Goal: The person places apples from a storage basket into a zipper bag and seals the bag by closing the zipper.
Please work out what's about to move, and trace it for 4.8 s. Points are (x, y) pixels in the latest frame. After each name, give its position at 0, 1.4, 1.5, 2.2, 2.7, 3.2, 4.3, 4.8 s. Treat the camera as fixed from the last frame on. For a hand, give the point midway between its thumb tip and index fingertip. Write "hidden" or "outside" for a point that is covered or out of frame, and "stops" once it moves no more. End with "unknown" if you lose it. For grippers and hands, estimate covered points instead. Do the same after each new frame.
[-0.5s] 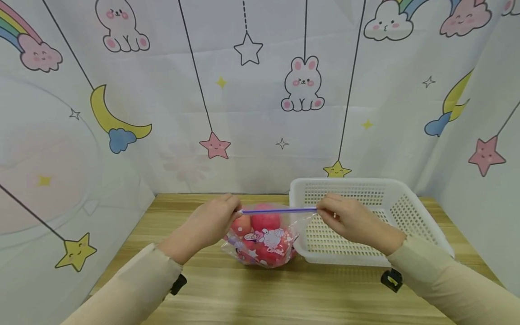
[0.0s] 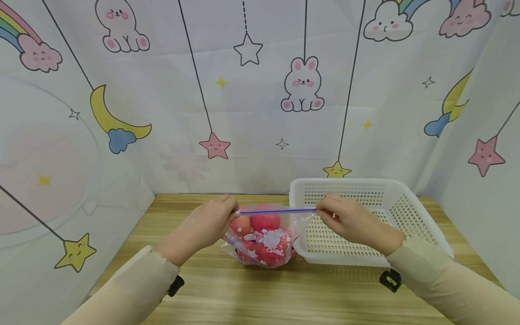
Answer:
clear zipper bag of red apples: (263, 236) (262, 235) (261, 235) (261, 235) (261, 233) (261, 233) (259, 235) (253, 252)
left hand: (234, 215) (223, 214) (223, 214) (216, 214) (210, 212) (206, 211) (197, 211) (188, 214)

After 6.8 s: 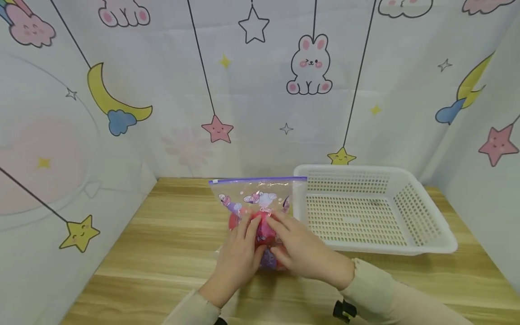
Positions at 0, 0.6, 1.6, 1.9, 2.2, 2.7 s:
clear zipper bag of red apples: (259, 222) (253, 217) (255, 214) (256, 212) (257, 210) hidden
left hand: (259, 230) (247, 236) (253, 230) stops
right hand: (266, 228) (250, 233) (252, 225) (250, 223) (251, 221) unknown

